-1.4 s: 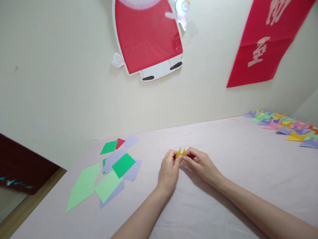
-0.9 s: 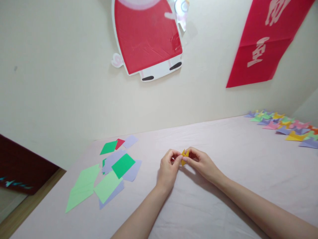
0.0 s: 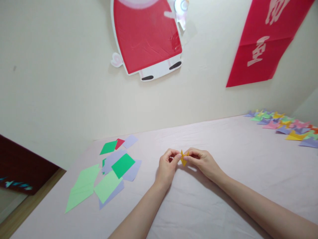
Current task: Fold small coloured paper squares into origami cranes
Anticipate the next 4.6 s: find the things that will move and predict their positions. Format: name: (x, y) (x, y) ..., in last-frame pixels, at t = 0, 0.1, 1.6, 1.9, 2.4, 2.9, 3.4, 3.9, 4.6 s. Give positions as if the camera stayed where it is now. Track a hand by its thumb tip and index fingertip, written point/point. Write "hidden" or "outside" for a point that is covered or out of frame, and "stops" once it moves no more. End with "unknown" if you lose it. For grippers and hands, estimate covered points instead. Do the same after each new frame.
yellow origami crane: (183, 158) (184, 158) (183, 159) (188, 154) (187, 153) (187, 153) (189, 154) (188, 157) (188, 157)
left hand: (181, 155)/(181, 157) (181, 154)/(182, 156) (184, 156)/(184, 160) (188, 157)/(190, 164) (188, 158)/(189, 165) (189, 159)/(192, 164) (193, 163)/(192, 165) (183, 155)/(184, 156) (183, 155)/(183, 156)
right hand: (184, 157)/(186, 163) (184, 157)/(186, 162) (184, 155)/(185, 157) (187, 152)/(190, 155) (187, 150)/(190, 156) (187, 151)/(189, 157) (189, 149)/(190, 153) (186, 153)/(187, 155) (186, 154)/(186, 156)

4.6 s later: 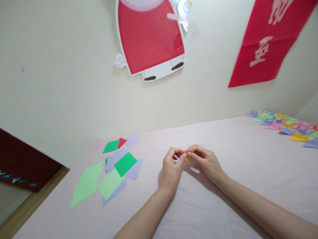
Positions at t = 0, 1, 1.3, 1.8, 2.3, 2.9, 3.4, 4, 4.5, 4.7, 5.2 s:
yellow origami crane: (189, 156) (193, 156) (193, 157) (193, 154) (194, 154) (191, 156) (188, 156) (185, 156) (183, 156) (182, 156) (187, 155)
left hand: (185, 154)/(185, 155) (186, 155)/(186, 160) (187, 157)/(187, 160) (187, 156)/(188, 157) (187, 156)/(188, 160) (186, 154)/(186, 158) (186, 155)/(185, 159) (178, 149)/(182, 156) (180, 152)/(179, 158) (179, 152)/(179, 158) (190, 157)/(186, 160)
right hand: (188, 153)/(188, 155) (187, 155)/(185, 158) (187, 156)/(185, 158) (188, 154)/(188, 157) (188, 154)/(189, 157) (188, 151)/(185, 152) (188, 151)/(185, 146) (189, 153)/(187, 154) (188, 157)/(185, 155) (187, 157)/(185, 158) (188, 151)/(191, 156)

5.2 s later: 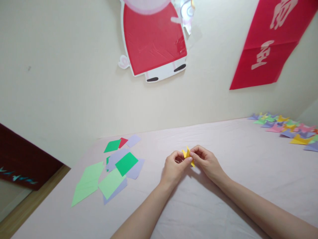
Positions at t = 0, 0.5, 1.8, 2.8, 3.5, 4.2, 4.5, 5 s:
left hand: (191, 158)/(187, 161) (189, 156)/(186, 161) (187, 156)/(183, 156) (191, 159)/(188, 162) (192, 161)/(189, 170) (190, 165)/(186, 170) (190, 163)/(187, 169) (188, 162)/(185, 167)
right hand: (189, 152)/(192, 157) (189, 154)/(193, 151) (188, 155)/(191, 156) (188, 156)/(189, 159) (188, 155)/(189, 160) (187, 160)/(189, 163) (188, 158)/(189, 162) (188, 158)/(192, 162)

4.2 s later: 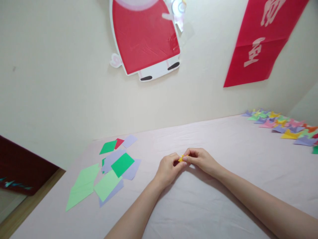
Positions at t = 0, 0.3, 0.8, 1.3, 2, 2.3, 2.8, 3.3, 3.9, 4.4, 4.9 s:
yellow origami crane: (181, 159) (182, 158) (180, 156) (182, 157) (183, 154) (185, 155) (184, 155) (191, 155) outside outside hidden
left hand: (186, 163)/(182, 168) (186, 162)/(183, 167) (184, 161)/(181, 165) (185, 161)/(181, 168) (184, 157)/(181, 165) (186, 160)/(184, 165) (181, 156)/(185, 161) (186, 161)/(186, 158) (185, 160)/(186, 161) (184, 160)/(186, 161) (182, 162)/(186, 162)
right hand: (182, 159)/(184, 162) (184, 157)/(185, 161) (184, 157)/(187, 160) (184, 154)/(189, 162) (186, 152)/(187, 156) (188, 151)/(188, 156) (185, 155)/(186, 157) (195, 154)/(196, 157) outside outside (257, 154)/(257, 145)

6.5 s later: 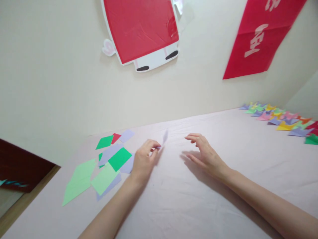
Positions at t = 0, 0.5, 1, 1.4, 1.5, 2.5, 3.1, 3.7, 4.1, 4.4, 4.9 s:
lavender paper square: (163, 141) (187, 157) (183, 155) (184, 154) (184, 154) (184, 154) (184, 154) (186, 153) (188, 153) (187, 153) (184, 154)
left hand: (155, 148)/(160, 147) (175, 174)/(184, 158) (179, 173)/(186, 159) (179, 172)/(186, 158) (179, 172)/(185, 158) (180, 174)/(187, 159) (184, 172)/(188, 160) (182, 171)/(187, 161) (181, 171)/(187, 164) (182, 170)/(189, 162) (169, 174)/(175, 167)
right hand: (191, 152)/(185, 141) (194, 157)/(196, 161) (187, 148)/(188, 151) (187, 148)/(188, 151) (187, 148)/(188, 150) (186, 148)/(187, 150) (187, 153)/(187, 151) (194, 155)/(188, 151) (206, 150)/(198, 144) (193, 153)/(190, 149) (193, 155)/(188, 149)

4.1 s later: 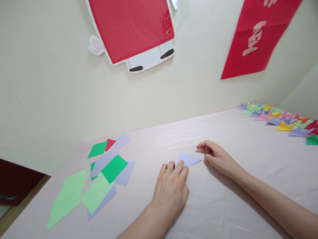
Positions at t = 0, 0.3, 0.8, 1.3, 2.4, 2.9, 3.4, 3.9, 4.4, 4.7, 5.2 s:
lavender paper square: (188, 160) (187, 160) (185, 161) (189, 167) (184, 169) (182, 167) (183, 166) stops
left hand: (182, 181)/(188, 172) (183, 180)/(189, 171) (169, 186)/(175, 177) (188, 190)/(185, 159) (187, 201)/(180, 171) (187, 192)/(184, 173) (188, 192)/(184, 172) (188, 191)/(187, 173) (187, 191)/(187, 173) (188, 191)/(187, 173) (189, 191)/(185, 175)
right hand: (207, 155)/(198, 150) (194, 160)/(190, 155) (194, 162)/(188, 155) (199, 164)/(193, 170) (192, 168)/(194, 175) (190, 162)/(187, 165) (189, 161)/(185, 164) (189, 161)/(185, 164) (190, 162)/(185, 164) (188, 166)/(186, 164) (191, 168)/(186, 163)

